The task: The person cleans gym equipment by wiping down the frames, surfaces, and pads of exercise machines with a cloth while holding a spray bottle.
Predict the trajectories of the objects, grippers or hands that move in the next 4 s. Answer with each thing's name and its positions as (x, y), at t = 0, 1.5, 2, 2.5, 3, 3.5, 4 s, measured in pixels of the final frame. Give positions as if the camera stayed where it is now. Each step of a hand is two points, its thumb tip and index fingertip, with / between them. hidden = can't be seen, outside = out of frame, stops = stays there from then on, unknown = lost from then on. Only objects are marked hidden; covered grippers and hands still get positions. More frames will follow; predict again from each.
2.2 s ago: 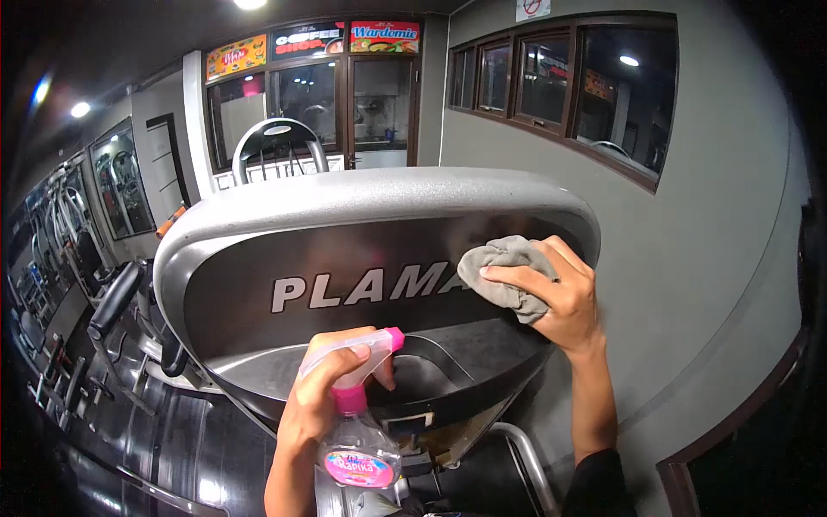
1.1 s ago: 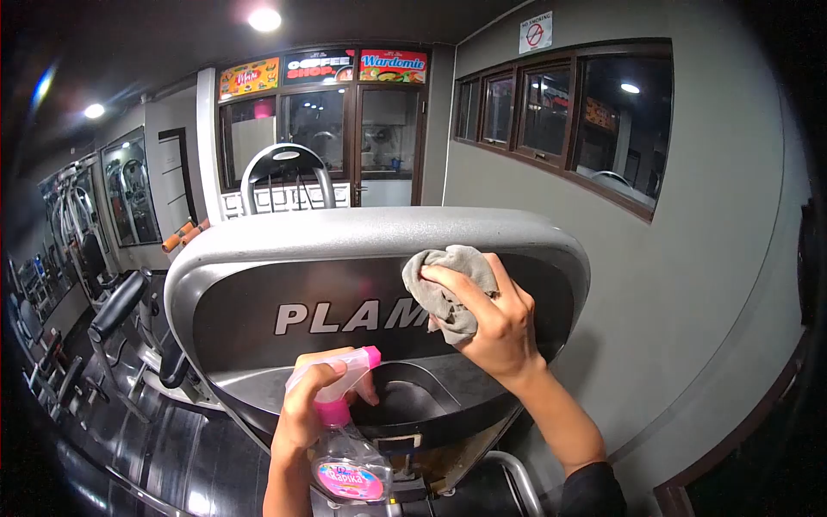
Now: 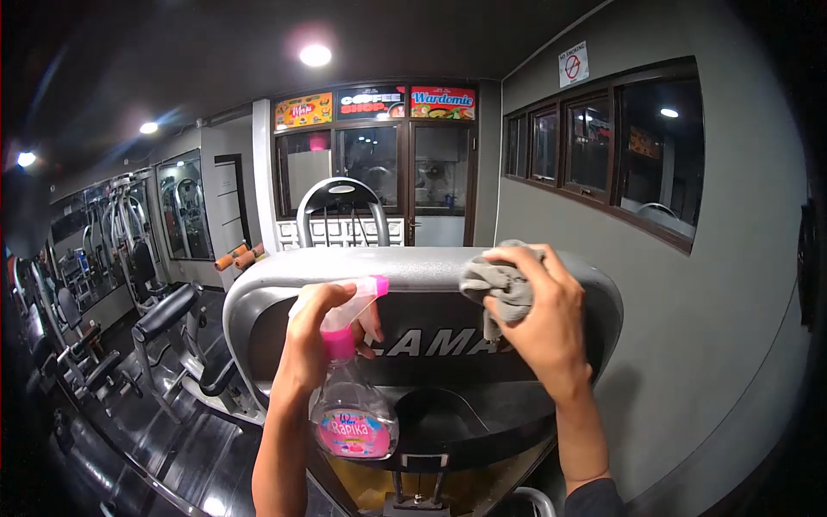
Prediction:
clear spray bottle with pink nozzle: (346, 377) (275, 391) (291, 422) (286, 424) (313, 435) (331, 435) (317, 427)
gray cleaning cloth: (499, 284) (425, 331) (405, 376) (424, 387) (541, 362) (445, 423) (450, 433)
left hand: (337, 286)/(371, 312) (283, 335)/(315, 368) (309, 372)/(339, 405) (308, 376)/(336, 406) (363, 411)/(374, 406) (364, 381)/(386, 408) (324, 370)/(354, 405)
right hand: (493, 295)/(497, 258) (422, 340)/(411, 314) (410, 382)/(393, 365) (435, 390)/(423, 387) (535, 377)/(532, 338) (457, 412)/(444, 410) (471, 423)/(456, 415)

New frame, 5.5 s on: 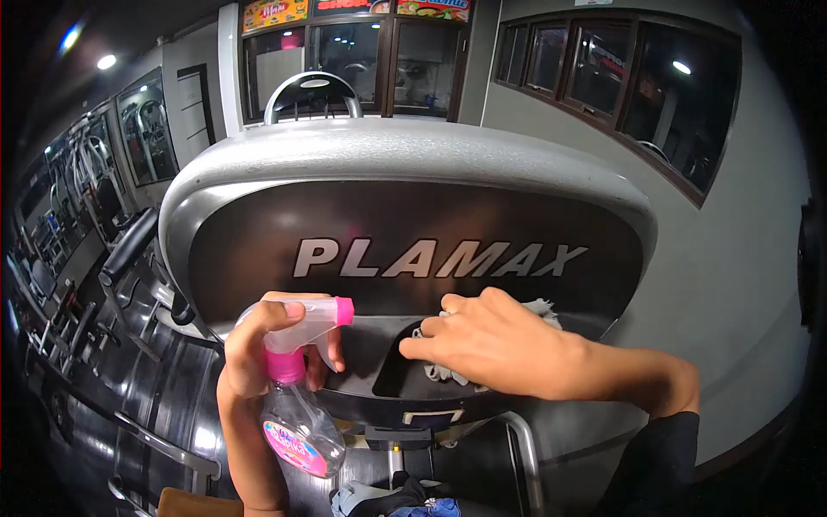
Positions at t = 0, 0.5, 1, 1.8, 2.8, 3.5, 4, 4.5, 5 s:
clear spray bottle with pink nozzle: (295, 394) (294, 391) (296, 393) (275, 393) (228, 389) (218, 385) (172, 359) (137, 301) (137, 264)
gray cleaning cloth: (472, 352) (437, 370) (439, 358) (512, 327) (398, 331) (417, 274) (421, 190) (398, 124) (365, 122)
left hand: (290, 306)/(338, 340) (293, 300)/(345, 325) (294, 305)/(345, 325) (300, 330)/(316, 326) (245, 328)/(291, 355) (227, 325)/(277, 355) (166, 296)/(218, 330) (141, 203)/(190, 254) (144, 160)/(190, 221)
right hand: (447, 346)/(427, 344) (447, 386)/(422, 366) (456, 345)/(426, 335) (522, 335)/(511, 308) (411, 337)/(398, 315) (423, 287)/(413, 264) (414, 192)/(430, 169) (377, 122)/(395, 92) (332, 117)/(351, 96)

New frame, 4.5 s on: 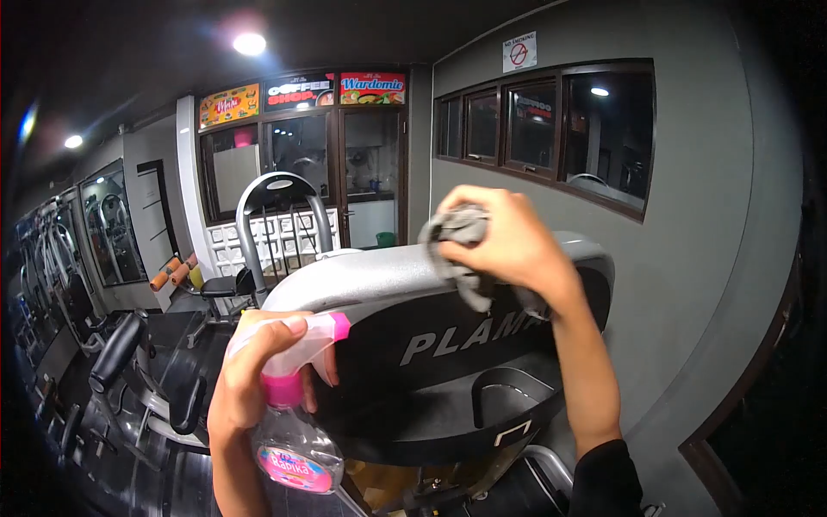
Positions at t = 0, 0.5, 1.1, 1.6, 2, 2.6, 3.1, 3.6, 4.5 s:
clear spray bottle with pink nozzle: (291, 411) (269, 379) (264, 292) (242, 333) (240, 345) (255, 352) (258, 416) (301, 444) (323, 468)
gray cleaning cloth: (460, 246) (420, 242) (449, 245) (423, 242) (451, 252) (417, 300) (396, 351) (433, 347) (448, 395)
left hand: (293, 323)/(331, 362) (270, 282)/(307, 335) (310, 188)/(323, 233) (271, 235)/(292, 290) (260, 242)/(298, 297) (269, 268)/(302, 285) (288, 345)/(298, 368) (337, 371)/(328, 407) (339, 414)/(347, 440)
right hand: (448, 246)/(452, 222) (399, 241)/(399, 219) (434, 244)/(426, 221) (412, 243)/(408, 223) (445, 258)/(443, 230) (408, 302)/(413, 275) (404, 351)/(383, 338) (434, 349)/(428, 337) (462, 392)/(436, 387)

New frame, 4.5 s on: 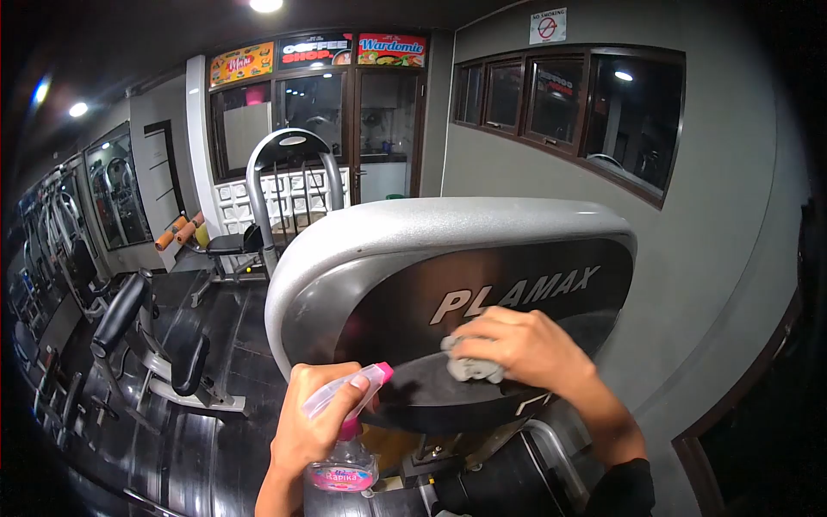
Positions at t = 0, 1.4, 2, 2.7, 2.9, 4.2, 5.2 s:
clear spray bottle with pink nozzle: (344, 437) (365, 464) (379, 471) (355, 479) (342, 476) (280, 418) (279, 411)
gray cleaning cloth: (473, 361) (477, 432) (544, 411) (407, 444) (460, 437) (417, 392) (388, 395)
left hand: (366, 377)/(370, 406) (370, 436)/(385, 436) (372, 436)/(392, 430) (342, 448)/(363, 440) (329, 442)/(352, 445) (278, 404)/(307, 404) (270, 377)/(309, 392)
right hand: (486, 358)/(462, 351) (475, 429)/(483, 419) (537, 409)/(557, 402) (405, 440)/(405, 433) (453, 435)/(466, 427) (409, 392)/(428, 368) (388, 395)/(396, 372)

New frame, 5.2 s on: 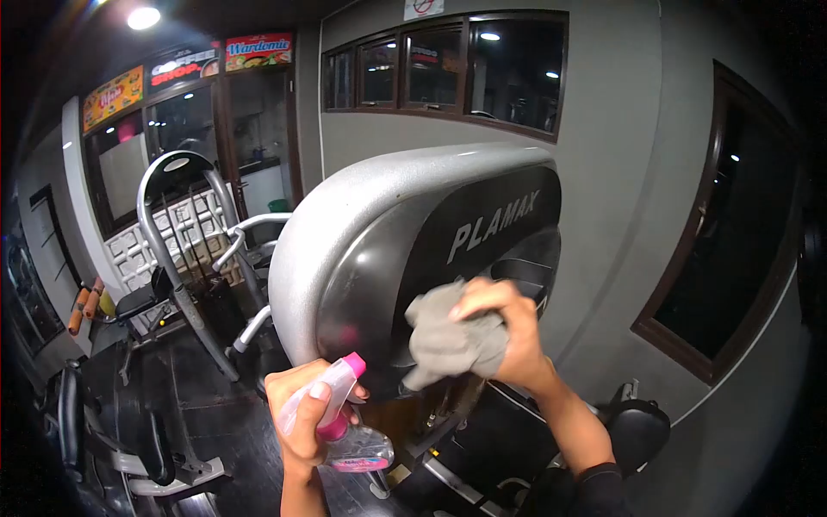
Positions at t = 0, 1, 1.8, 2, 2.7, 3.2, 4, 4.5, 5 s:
clear spray bottle with pink nozzle: (342, 424) (341, 408) (331, 414) (323, 414) (259, 416) (270, 449) (277, 477) (311, 471) (318, 459)
gray cleaning cloth: (452, 336) (455, 229) (450, 214) (382, 278) (357, 282) (376, 274) (356, 418) (432, 398) (456, 389)
left hand: (322, 385)/(355, 388) (286, 334)/(339, 334) (259, 351)/(325, 336) (251, 348)/(320, 339) (191, 320)/(255, 328) (214, 385)/(272, 381) (222, 440)/(277, 430) (274, 433)/(318, 427) (277, 420)/(317, 414)
right hand: (446, 341)/(457, 306) (450, 233)/(451, 213) (439, 226)/(443, 203) (390, 268)/(386, 241) (375, 259)/(345, 246) (398, 255)/(369, 237) (360, 410)/(358, 409) (428, 395)/(428, 389) (439, 388)/(448, 380)

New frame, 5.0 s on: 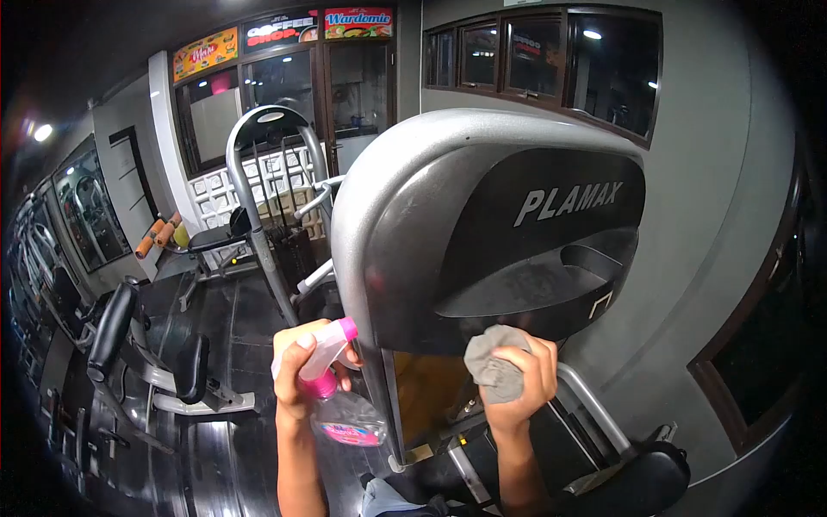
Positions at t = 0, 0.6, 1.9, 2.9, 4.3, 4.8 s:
clear spray bottle with pink nozzle: (332, 392) (271, 289) (282, 234) (303, 253) (308, 296) (309, 334)
gray cleaning cloth: (496, 362) (505, 269) (457, 116) (337, 299) (377, 353) (405, 393)
left hand: (304, 339)/(349, 349) (247, 201)/(306, 229) (299, 174)/(323, 217) (327, 206)/(343, 243) (334, 270)/(341, 304) (338, 303)/(347, 336)
right hand: (480, 357)/(490, 349) (471, 281)/(530, 228) (447, 121)/(467, 98) (352, 298)/(340, 280) (377, 342)/(395, 361) (408, 388)/(423, 388)

